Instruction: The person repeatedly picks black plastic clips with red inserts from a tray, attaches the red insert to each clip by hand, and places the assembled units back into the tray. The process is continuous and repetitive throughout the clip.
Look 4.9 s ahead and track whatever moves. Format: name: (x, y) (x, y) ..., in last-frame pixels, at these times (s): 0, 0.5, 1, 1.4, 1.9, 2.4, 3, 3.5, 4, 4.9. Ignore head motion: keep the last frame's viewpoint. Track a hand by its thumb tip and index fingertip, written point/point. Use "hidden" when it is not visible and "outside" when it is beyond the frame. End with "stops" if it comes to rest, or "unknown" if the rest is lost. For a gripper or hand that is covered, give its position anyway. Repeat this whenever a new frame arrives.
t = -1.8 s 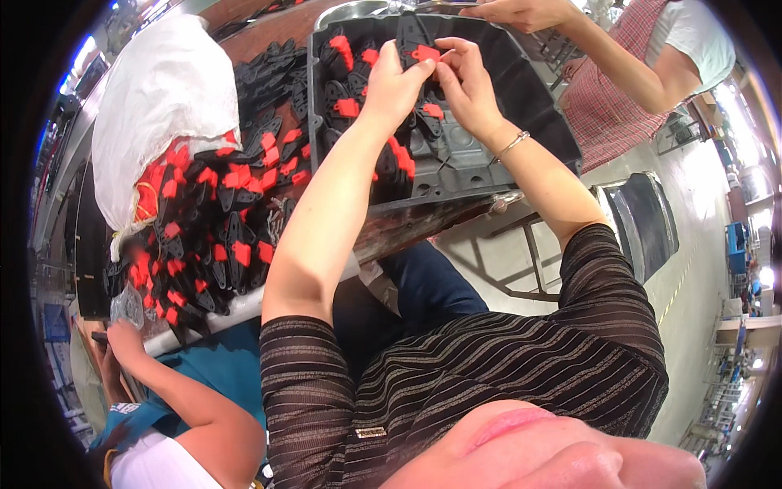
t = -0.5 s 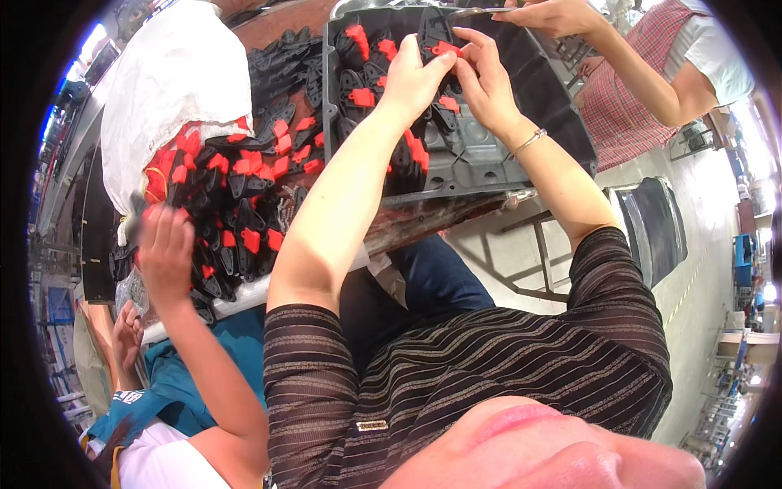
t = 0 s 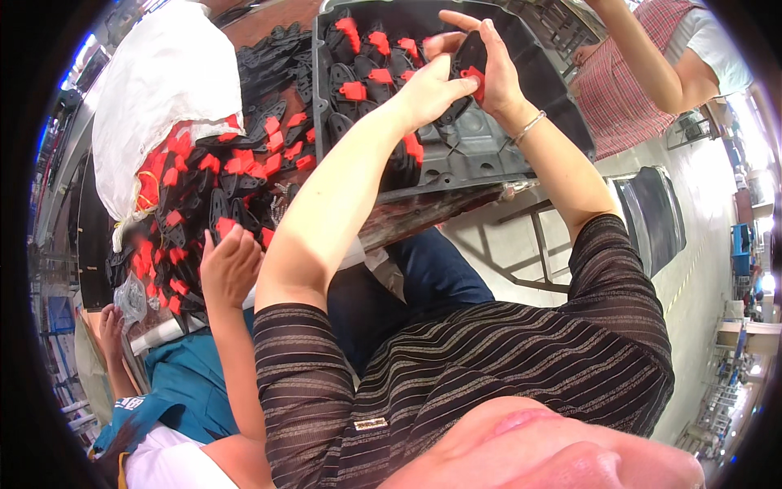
black clip with red insert: (466, 76) (457, 73) (426, 44) (422, 43) (422, 43) (421, 43) (425, 40) (434, 39) (432, 42) hidden
left hand: (476, 85)/(473, 58) (471, 74)/(455, 37) (425, 41)/(424, 37) (432, 43)/(423, 40) (428, 44)/(423, 40) (423, 41)/(421, 42) (430, 40)/(429, 31) (447, 56)/(430, 46) (446, 52)/(424, 49) (399, 29)/(384, 30)
right hand: (489, 18)/(441, 19) (480, 21)/(447, 33) (461, 33)/(444, 40) (442, 47)/(444, 53) (446, 43)/(446, 50) (447, 44)/(444, 52) (450, 41)/(445, 50) (459, 38)/(451, 44) (460, 41)/(454, 49) (450, 49)/(452, 51)

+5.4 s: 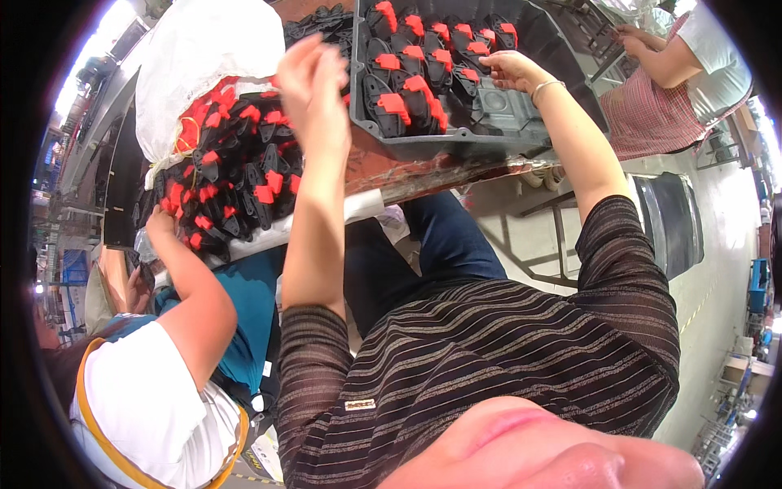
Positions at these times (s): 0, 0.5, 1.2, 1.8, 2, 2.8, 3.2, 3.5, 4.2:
left hand: (331, 51)/(316, 40) (371, 283)/(366, 277) (407, 250)/(404, 247) (413, 246)/(408, 245) (411, 246)/(408, 245) (409, 244)/(407, 244) (358, 244)/(355, 241) (171, 255)/(170, 255) (146, 248)/(142, 258)
right hand: (478, 58)/(484, 61) (472, 73)/(479, 79) (374, 207)/(369, 193) (386, 197)/(382, 187) stops

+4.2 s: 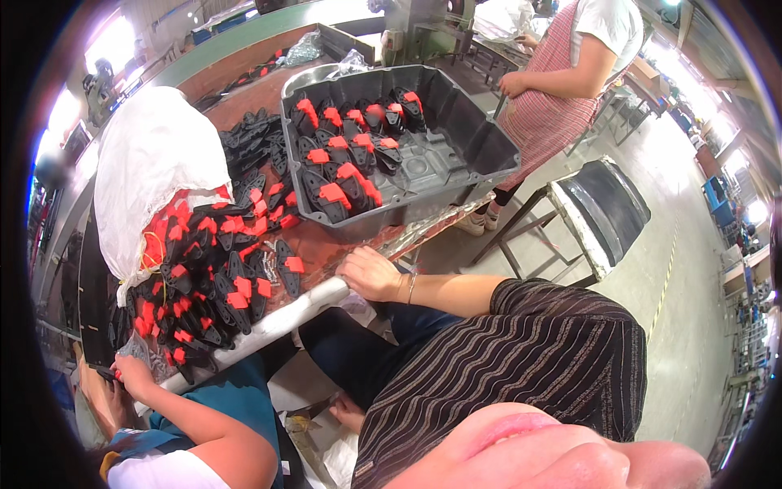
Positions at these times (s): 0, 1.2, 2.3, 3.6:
left hand: (128, 367)/(126, 377) (347, 396)/(351, 396) (226, 281)/(224, 276) (260, 188)/(254, 179)
right hand: (348, 280)/(341, 273) (349, 279)/(343, 274) (327, 282)/(321, 279) (327, 280)/(327, 276)

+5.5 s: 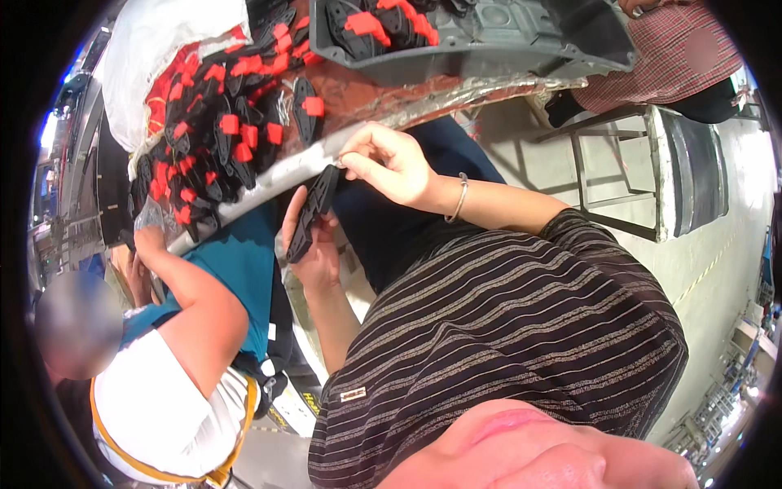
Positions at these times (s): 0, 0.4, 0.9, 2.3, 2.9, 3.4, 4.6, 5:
black plastic clip: (314, 211) (362, 249) (398, 247) (394, 172) (355, 176) (313, 166) (286, 150) (311, 147)
red plastic insert: hidden hidden hidden hidden hidden hidden (324, 113) (335, 129)
small metal spring: (337, 163) hidden hidden (413, 159) (366, 169) (322, 163) (298, 142) (319, 139)
left hand: (312, 222)/(298, 193) (355, 244)/(347, 219) (387, 235)/(380, 208) (391, 178)/(384, 166) (358, 181)/(344, 167) (317, 173)/(309, 158) (296, 149)/(288, 139) (316, 145)/(305, 132)
right hand: (349, 165)/(348, 161) (379, 213)/(377, 214) (396, 208)/(391, 199) (424, 152)/(418, 151) (369, 162)/(369, 163) (324, 162)/(331, 163) (320, 106)/(320, 108) (335, 129)/(331, 123)

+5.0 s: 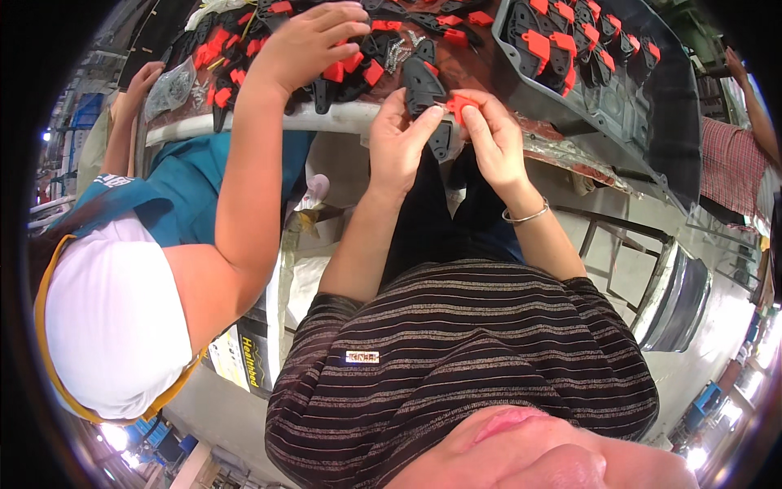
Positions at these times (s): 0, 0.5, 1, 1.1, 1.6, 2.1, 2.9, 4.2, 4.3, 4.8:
black plastic clip: (430, 108) (431, 113) (459, 130) (459, 130) (454, 121) (434, 118) (435, 125) (429, 119) (436, 118) (456, 90)
red plastic insert: (462, 108) (456, 114) (477, 144) (477, 144) (475, 135) (454, 129) (459, 139) (440, 114) (448, 112) (466, 91)
left hand: (438, 110)/(431, 91) (444, 118)/(434, 90) (477, 148)/(460, 99) (478, 151)/(461, 102) (471, 138)/(461, 105) (444, 125)/(433, 103) (445, 138)/(434, 110) (421, 110)/(429, 94) (423, 105)/(434, 89) (409, 109)/(394, 86)
right hand: (466, 109)/(457, 99) (461, 119)/(454, 104) (488, 87)/(441, 75) (482, 87)/(439, 80) (479, 97)/(452, 66) (460, 126)/(461, 126) (460, 140)/(467, 142) (461, 128)/(465, 102) (454, 137)/(466, 103) (466, 122)/(487, 94)

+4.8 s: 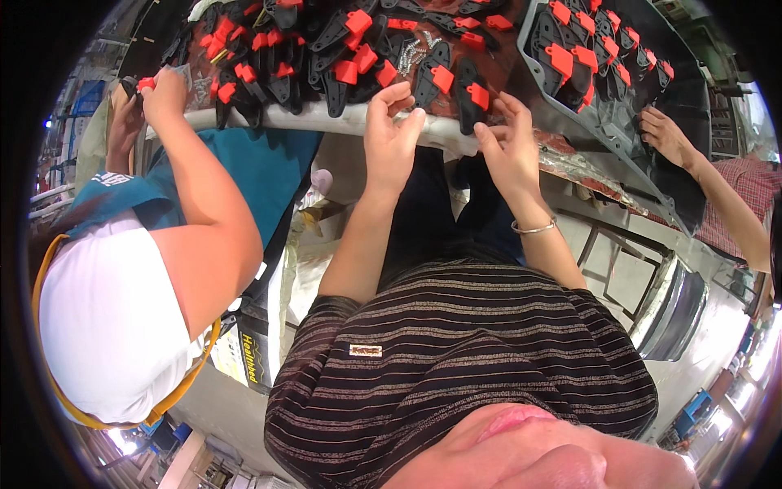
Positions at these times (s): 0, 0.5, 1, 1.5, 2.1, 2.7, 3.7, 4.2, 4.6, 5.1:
black plastic clip: hidden hidden hidden hidden hidden hidden hidden outside (464, 105) (444, 145)
small metal spring: hidden hidden hidden hidden hidden hidden hidden hidden (503, 116) (456, 149)
left hand: (420, 113)/(406, 87) (423, 115)/(415, 95) (423, 115)/(419, 97) (422, 117)/(418, 98) (418, 117)/(417, 100) (421, 115)/(421, 100) outside outside (445, 59)/(451, 42) (437, 92)/(440, 65)
right hand: (478, 129)/(501, 101) (462, 47)/(462, 44) (478, 47)/(478, 40) (476, 44)/(475, 38) (441, 60)/(439, 51) (487, 85)/(490, 80) (497, 152)/(500, 142) (500, 137)/(506, 133) (511, 118)/(510, 113) (468, 141)/(465, 137)

